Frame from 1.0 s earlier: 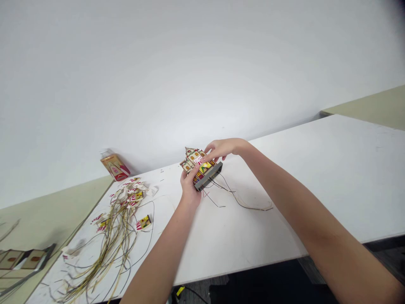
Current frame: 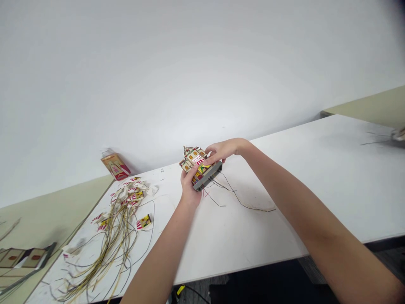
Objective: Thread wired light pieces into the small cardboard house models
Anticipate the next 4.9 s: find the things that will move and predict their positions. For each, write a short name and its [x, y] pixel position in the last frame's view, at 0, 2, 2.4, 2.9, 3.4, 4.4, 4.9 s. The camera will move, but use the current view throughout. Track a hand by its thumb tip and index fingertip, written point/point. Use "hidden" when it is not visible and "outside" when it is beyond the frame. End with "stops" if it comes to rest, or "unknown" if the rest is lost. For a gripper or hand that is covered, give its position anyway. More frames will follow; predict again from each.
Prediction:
cardboard house model with grey base: [200, 167] outside outside outside outside hidden hidden
wired light piece with red-striped awning: [144, 221] [144, 221] [143, 224] outside [45, 166] [234, 184] [348, 165]
cardboard house model with grey base: hidden [368, 146] [368, 146] [368, 146] [368, 146] [368, 146] [400, 136]
right hand: [203, 167]/[203, 160] [196, 171]/[194, 162] [197, 172]/[194, 163] [194, 176]/[189, 167] [192, 174]/[187, 168] [223, 107]/[226, 138] outside

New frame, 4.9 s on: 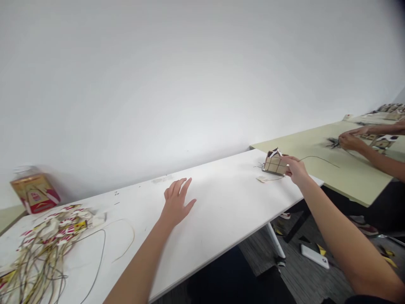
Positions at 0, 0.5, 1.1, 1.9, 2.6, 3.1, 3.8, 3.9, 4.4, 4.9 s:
wired light piece with red-striped awning: [261, 179] [259, 179] [226, 202] [224, 201] hidden hidden hidden hidden [228, 195] [228, 195]
cardboard house model with grey base: [275, 163] [258, 163] [187, 195] [174, 190] [173, 190] [172, 190] [176, 192] stops
left hand: [193, 198]/[190, 180] [192, 197]/[190, 181] [197, 198]/[176, 181] [181, 186]/[174, 182] [178, 184]/[174, 181] [178, 184]/[173, 180] [183, 189]/[177, 181] [184, 190]/[177, 181] [187, 193]/[178, 182] [187, 193]/[178, 181]
right hand: [278, 156]/[285, 159] [256, 167]/[258, 159] [199, 159]/[200, 174] [207, 169]/[208, 174] [199, 183]/[200, 186] [197, 187]/[197, 189] [197, 182]/[197, 184] [196, 183]/[196, 185] [192, 194]/[190, 195] [200, 201]/[190, 199]

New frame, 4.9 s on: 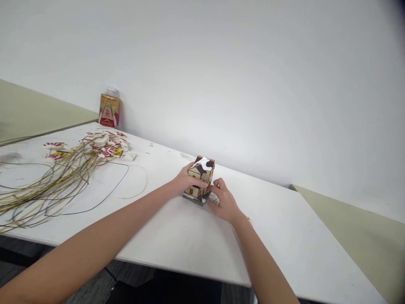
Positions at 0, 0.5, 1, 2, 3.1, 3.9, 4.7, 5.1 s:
wired light piece with red-striped awning: [248, 222] [248, 222] [248, 222] hidden hidden [216, 177] [214, 180] [214, 181]
cardboard house model with grey base: [200, 179] [199, 180] [201, 179] [196, 174] [195, 170] [199, 175] [200, 176] [201, 179]
left hand: [208, 187]/[205, 168] [209, 185]/[205, 171] [209, 183]/[208, 172] [203, 171]/[202, 165] [196, 166]/[198, 163] [195, 171]/[205, 166] [206, 180]/[206, 168] [208, 183]/[208, 170]
right hand: [212, 202]/[205, 192] [211, 198]/[207, 193] [213, 195]/[208, 190] [216, 189]/[217, 191] [220, 180]/[224, 187] [218, 182]/[214, 178] [217, 188]/[214, 187] [213, 190]/[213, 190]

